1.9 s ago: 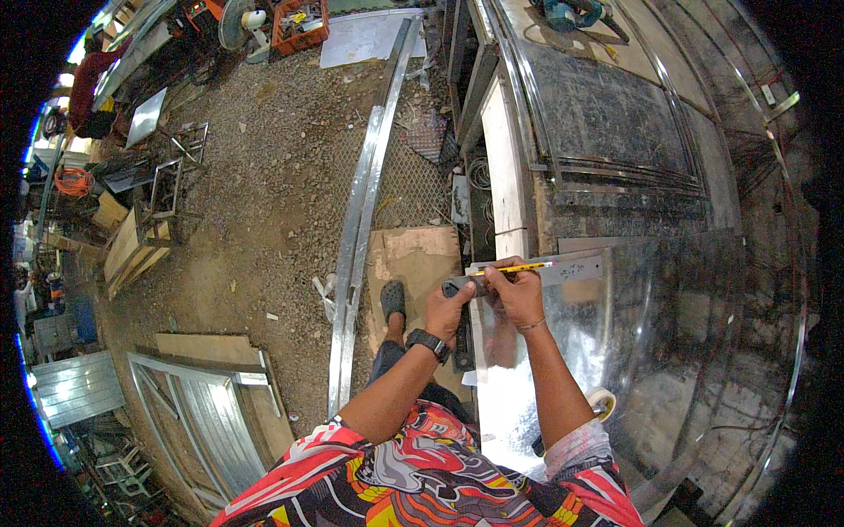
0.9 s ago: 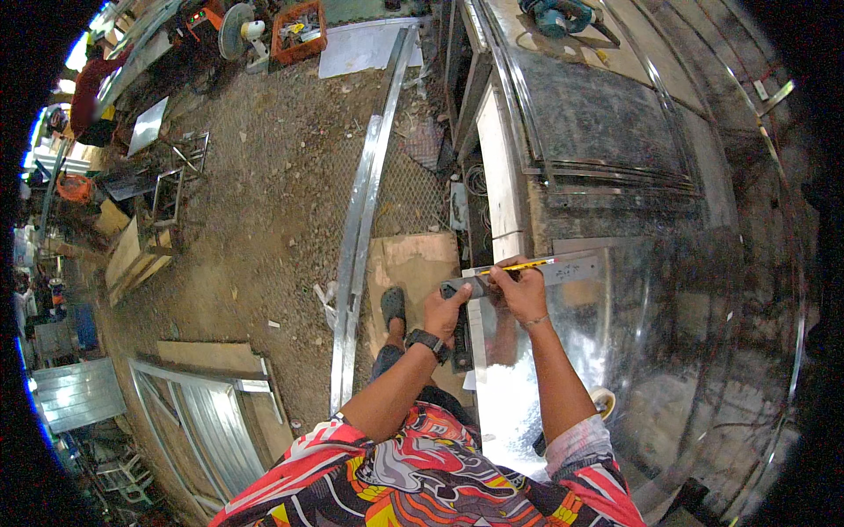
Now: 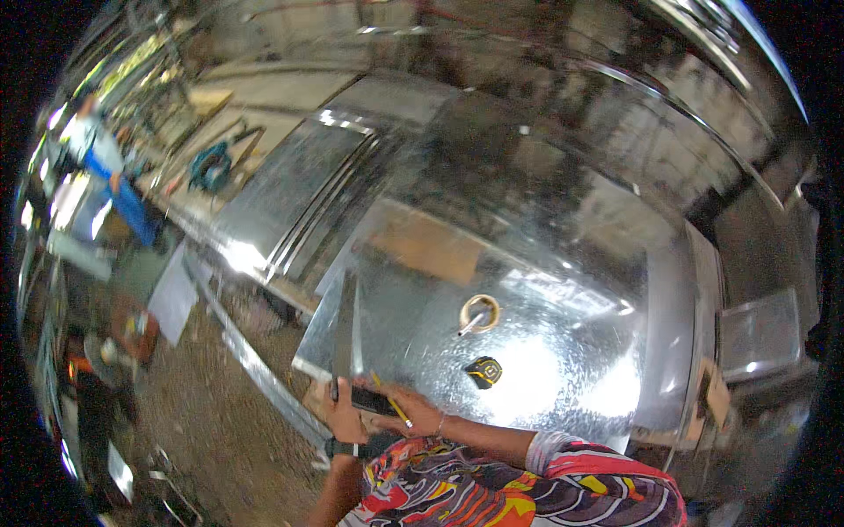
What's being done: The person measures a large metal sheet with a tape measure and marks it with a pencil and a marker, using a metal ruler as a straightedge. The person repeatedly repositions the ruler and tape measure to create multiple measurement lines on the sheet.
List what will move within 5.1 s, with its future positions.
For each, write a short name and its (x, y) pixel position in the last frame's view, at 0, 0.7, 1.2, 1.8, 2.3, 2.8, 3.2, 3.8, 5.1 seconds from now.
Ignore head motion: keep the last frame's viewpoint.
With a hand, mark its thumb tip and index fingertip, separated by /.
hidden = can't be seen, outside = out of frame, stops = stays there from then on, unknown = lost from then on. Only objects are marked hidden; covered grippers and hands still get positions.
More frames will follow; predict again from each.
metal try square with black handle: (344, 349) (404, 340) (407, 347) (419, 341) stops
yellow pencil: (393, 402) (421, 387) (441, 389) (454, 378) (455, 382) (479, 389) (507, 375) (488, 348) (331, 428)
white marker pen: (472, 323) (472, 323) (472, 323) (472, 323) (472, 323) (472, 323) (472, 323) (472, 323) (486, 294)
left hand: (339, 373)/(342, 372) (369, 442)/(374, 440) (392, 479)/(402, 473) (446, 482)/(457, 476) (435, 477)/(448, 474) (390, 467)/(402, 467) (383, 464)/(396, 466) (391, 438)/(399, 440) (337, 426)/(340, 419)
right hand: (375, 412)/(373, 380) (403, 399)/(408, 374) (426, 398)/(424, 375) (448, 391)/(444, 369) (451, 391)/(447, 370) (468, 385)/(476, 365) (494, 375)/(509, 358) (479, 336)/(485, 318) (484, 301)/(483, 291)

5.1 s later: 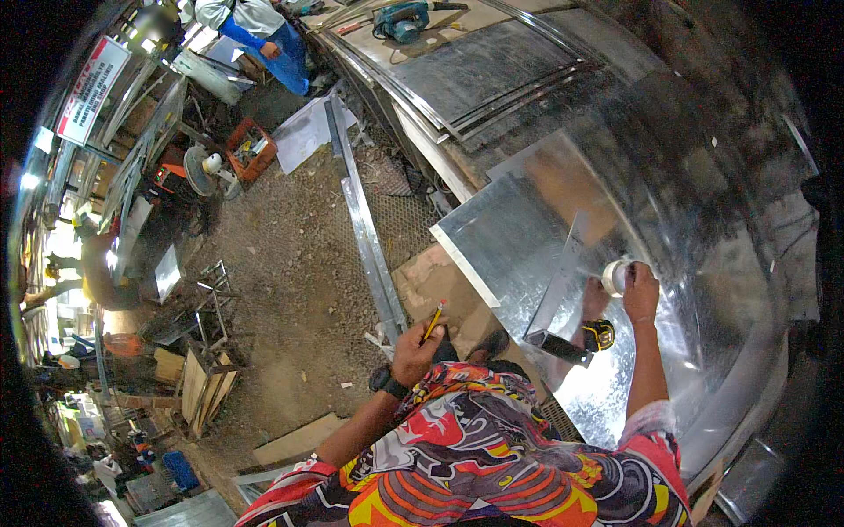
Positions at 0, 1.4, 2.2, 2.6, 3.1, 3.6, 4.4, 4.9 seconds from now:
yellow pencil: (431, 325) (351, 326) (347, 329) (347, 330) (349, 331) (351, 331) (424, 293) (361, 384)
white marker pen: (629, 271) (493, 293) (490, 295) (493, 293) (487, 290) (491, 291) (500, 320) (527, 267)
left hand: (440, 327)/(443, 320) (360, 336)/(362, 352) (357, 335)/(357, 351) (356, 337)/(358, 351) (358, 341)/(359, 355) (359, 339)/(360, 354) (428, 314)/(431, 312) (373, 390)/(370, 398)
right hand: (622, 277)/(626, 267) (480, 272)/(481, 286) (480, 274)/(480, 282) (479, 272)/(480, 282) (475, 270)/(477, 281) (478, 270)/(480, 283) (486, 305)/(482, 312) (504, 263)/(510, 262)

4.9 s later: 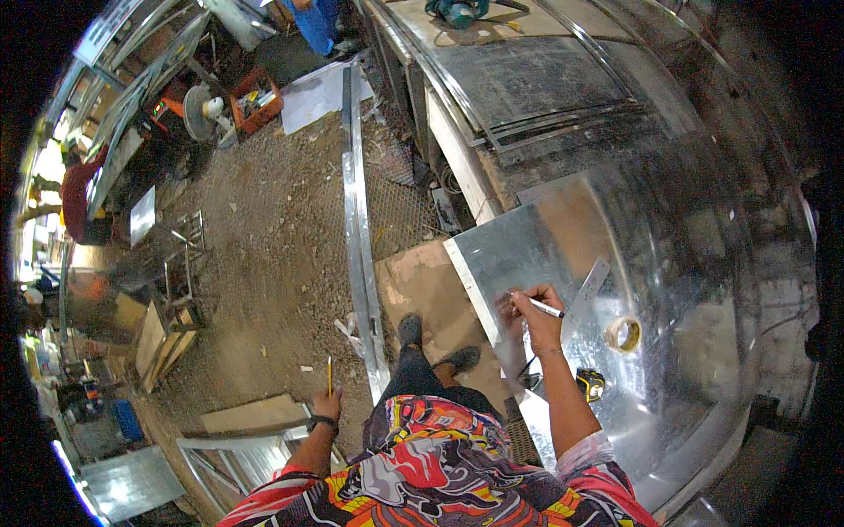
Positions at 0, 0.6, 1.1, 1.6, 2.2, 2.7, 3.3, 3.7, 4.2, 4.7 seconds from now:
yellow pencil: (330, 377) (340, 382) (315, 370) (318, 366) stops
white marker pen: (541, 306) (512, 278) (506, 279) (504, 279) (507, 281) (506, 280) (500, 249) (497, 250) stops
left hand: (342, 386)/(336, 393) (350, 393)/(348, 400) (323, 382)/(319, 388) (327, 378)/(323, 383) stops
right hand: (517, 296)/(524, 296) (489, 266)/(497, 277) (486, 267)/(491, 280) (485, 267)/(489, 279) (487, 271)/(495, 282) (487, 273)/(495, 280) (477, 243)/(482, 252) (477, 245)/(482, 254) (475, 242)/(480, 247) (474, 240)/(478, 247)

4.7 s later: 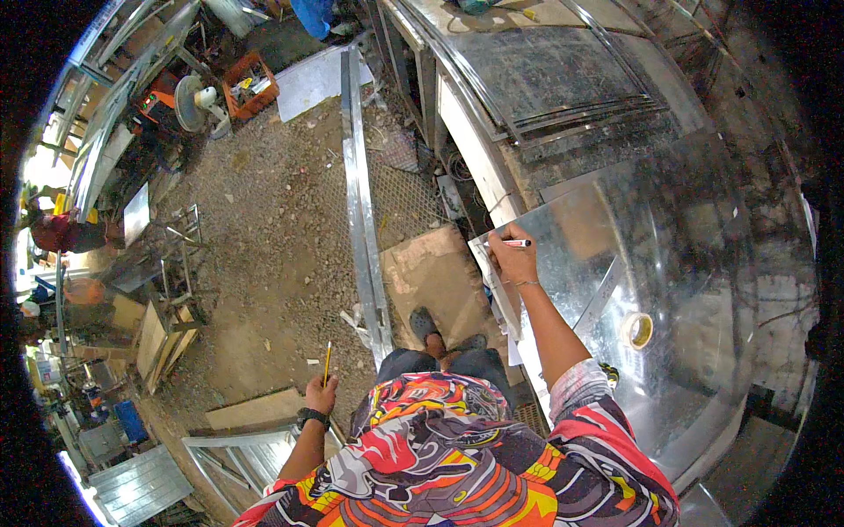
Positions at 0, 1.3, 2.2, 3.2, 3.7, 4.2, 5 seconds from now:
yellow pencil: (327, 364) (559, 400) (530, 364) (560, 393) (572, 391) (405, 335) (541, 313)
white marker pen: (510, 242) (593, 439) (564, 415) (574, 443) (579, 456) (617, 376) (630, 389)
left hand: (334, 377)/(331, 383) (554, 430)/(553, 413) (542, 392)/(541, 376) (552, 421)/(560, 396) (547, 406)/(566, 391) (408, 349)/(408, 360) (526, 332)/(521, 326)
right hand: (491, 238)/(495, 244) (583, 405)/(560, 406) (573, 390)/(558, 383) (515, 426)/(511, 419) (536, 428)/(516, 425) (615, 376)/(637, 365) (588, 372)/(610, 370)

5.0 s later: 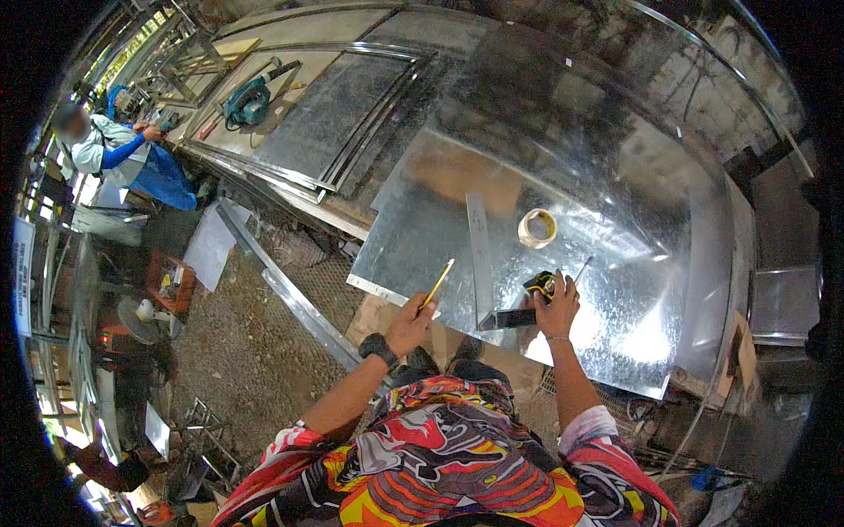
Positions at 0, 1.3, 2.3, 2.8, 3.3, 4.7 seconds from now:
yellow pencil: (437, 285) (455, 330) (470, 336) (496, 327) stops
black and yellow tape measure: (541, 285) (415, 335) (340, 293) (362, 280) (367, 282) (384, 288)
left hand: (435, 307)/(433, 306) (428, 347)/(431, 320) (350, 313)/(360, 291) (373, 294)/(374, 285) (379, 291)/(377, 280) (387, 291)/(385, 281)
right hand: (532, 291)/(551, 273) (431, 338)/(434, 335) (465, 340)/(462, 343) (488, 334)/(486, 338) (487, 334)/(490, 335) (481, 330)/(487, 329)

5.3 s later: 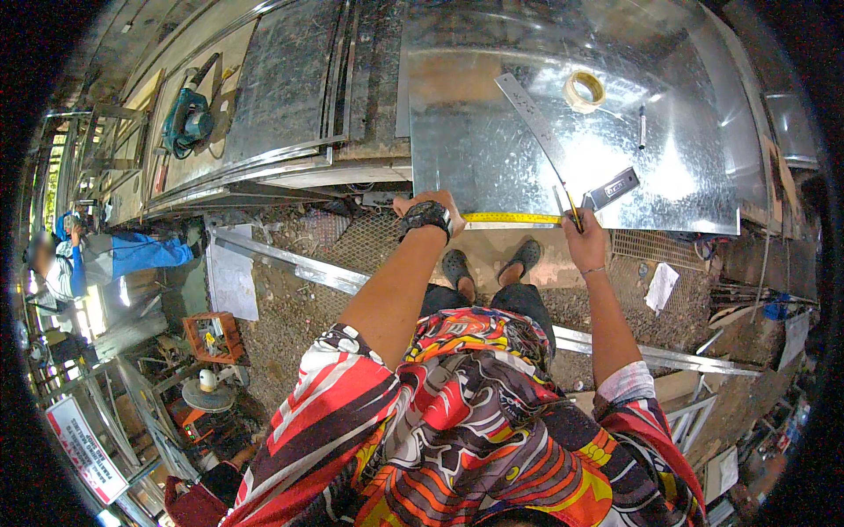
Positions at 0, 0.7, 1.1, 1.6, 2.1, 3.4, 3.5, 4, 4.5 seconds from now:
yellow pencil: (574, 212) (600, 232) (519, 238) stops
right hand: (565, 219)/(571, 216) (590, 208)/(570, 219) (490, 230)/(496, 223) (491, 234)/(501, 232) (488, 234)/(497, 230) (487, 234)/(497, 228) (490, 235)/(499, 231) (497, 233)/(511, 233) (493, 233)/(502, 227)

